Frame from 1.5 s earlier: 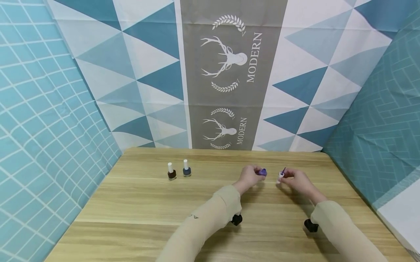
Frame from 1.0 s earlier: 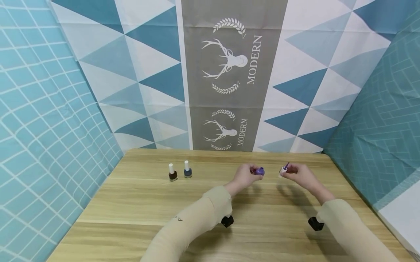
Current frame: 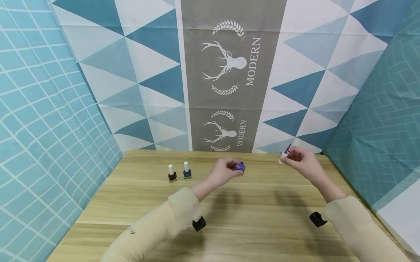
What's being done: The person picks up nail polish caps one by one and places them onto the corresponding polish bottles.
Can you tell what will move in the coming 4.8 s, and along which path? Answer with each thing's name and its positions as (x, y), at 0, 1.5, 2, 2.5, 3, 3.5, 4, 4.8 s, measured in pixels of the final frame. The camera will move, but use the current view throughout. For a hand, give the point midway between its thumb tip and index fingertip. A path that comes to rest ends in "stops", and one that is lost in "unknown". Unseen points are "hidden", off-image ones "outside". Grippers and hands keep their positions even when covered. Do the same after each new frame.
purple nail polish bottle: (240, 167) (222, 180) (225, 181) (229, 183) (231, 185) (231, 186) (231, 186) (234, 188)
white cap with purple brush: (284, 155) (266, 156) (259, 163) (256, 168) (254, 170) (253, 171) (253, 171) (251, 175)
left hand: (239, 170) (220, 182) (224, 183) (228, 184) (231, 186) (231, 188) (230, 188) (233, 189)
right hand: (280, 160) (265, 159) (257, 165) (251, 170) (250, 173) (249, 173) (249, 174) (246, 179)

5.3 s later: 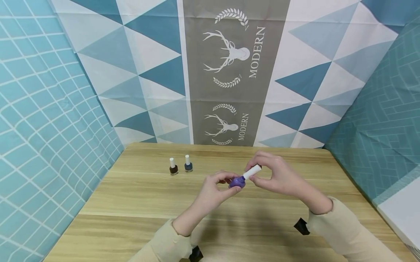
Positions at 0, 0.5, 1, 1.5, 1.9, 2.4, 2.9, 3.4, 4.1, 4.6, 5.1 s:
right hand: (245, 177) (243, 176) (240, 175) (240, 176) (241, 177) (241, 176) (241, 168) stops

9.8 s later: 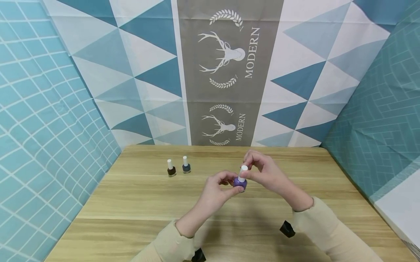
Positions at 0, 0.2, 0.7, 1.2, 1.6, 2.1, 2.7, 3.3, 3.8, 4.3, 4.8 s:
right hand: (239, 174) (236, 172) (237, 170) (237, 171) (237, 171) (238, 172) (238, 168) (239, 171) (237, 170) (236, 168) (237, 164)

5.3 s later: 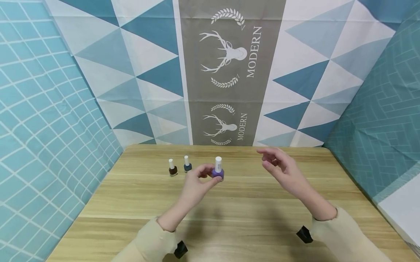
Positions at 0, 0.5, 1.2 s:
purple nail polish bottle: (218, 174) (197, 171) (185, 174)
white cap with purple brush: (219, 164) (196, 162) (182, 166)
left hand: (217, 175) (194, 171) (180, 173)
right hand: (258, 159) (268, 167) (267, 176)

